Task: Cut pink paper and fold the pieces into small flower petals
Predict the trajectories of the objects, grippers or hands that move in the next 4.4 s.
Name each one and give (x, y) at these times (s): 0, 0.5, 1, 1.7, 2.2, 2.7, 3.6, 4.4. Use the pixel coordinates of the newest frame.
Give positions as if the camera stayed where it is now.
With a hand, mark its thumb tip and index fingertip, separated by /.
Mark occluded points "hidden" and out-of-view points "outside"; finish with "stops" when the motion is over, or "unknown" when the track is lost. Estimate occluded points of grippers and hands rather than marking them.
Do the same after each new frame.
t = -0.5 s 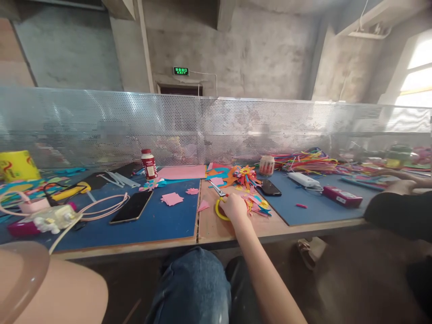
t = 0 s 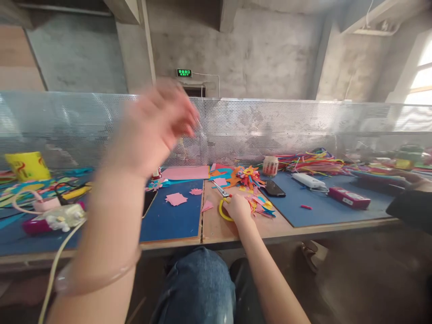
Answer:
scissors with yellow and red handles: (225, 199) (225, 199) (225, 198) (229, 176) (224, 177) (254, 223) (249, 233) (248, 233)
small pink paper piece: (207, 205) (208, 201) (209, 197) (206, 192) (202, 190) (226, 189) (239, 198) (242, 199)
left hand: (195, 140)/(202, 142) (205, 208)/(208, 209) (211, 195)/(208, 193) (206, 190)/(210, 189) (204, 186)/(206, 185) (229, 178)/(228, 179) (241, 187)/(241, 188) (245, 187)/(244, 190)
right hand: (227, 202)/(230, 203) (227, 202)/(230, 203) (227, 201)/(230, 202) (234, 186)/(233, 177) (225, 187)/(228, 179) (237, 216)/(239, 220) (235, 232)/(235, 241) (236, 229)/(235, 245)

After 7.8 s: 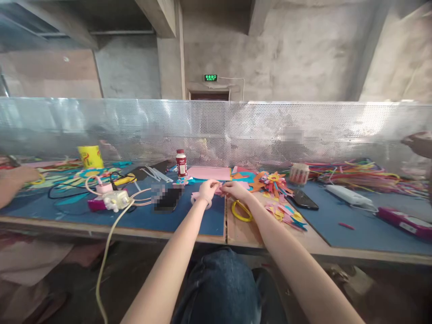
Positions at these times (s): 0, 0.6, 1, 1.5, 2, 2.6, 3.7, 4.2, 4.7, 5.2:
right hand: (220, 189)/(221, 192) (225, 187)/(226, 189) (221, 186)/(223, 190) (222, 189)/(215, 182) (222, 186)/(220, 189) (221, 188)/(219, 189) (222, 188)/(221, 190) stops

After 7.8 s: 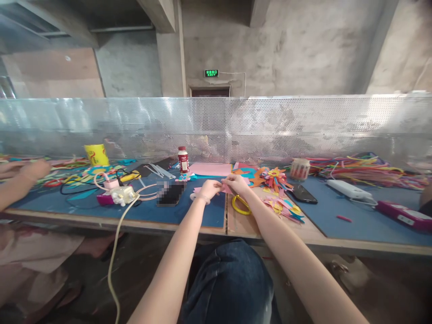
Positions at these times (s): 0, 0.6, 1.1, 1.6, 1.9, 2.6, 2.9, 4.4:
left hand: (227, 189)/(225, 188) (222, 184)/(223, 185) (221, 182)/(220, 182) (217, 180)/(218, 180) (217, 178)/(219, 181) (218, 182)/(219, 179) (216, 178)/(219, 179) (221, 184)/(220, 181)

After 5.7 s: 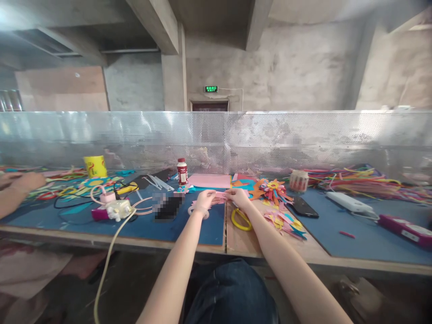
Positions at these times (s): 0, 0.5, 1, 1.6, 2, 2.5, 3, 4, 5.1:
left hand: (217, 192)/(218, 192) (218, 196)/(218, 193) (221, 198)/(218, 190) (221, 200)/(221, 196) (220, 197)/(221, 195) (219, 197)/(220, 195) (218, 197)/(219, 195) (219, 192)/(218, 197) (217, 195)/(216, 195)

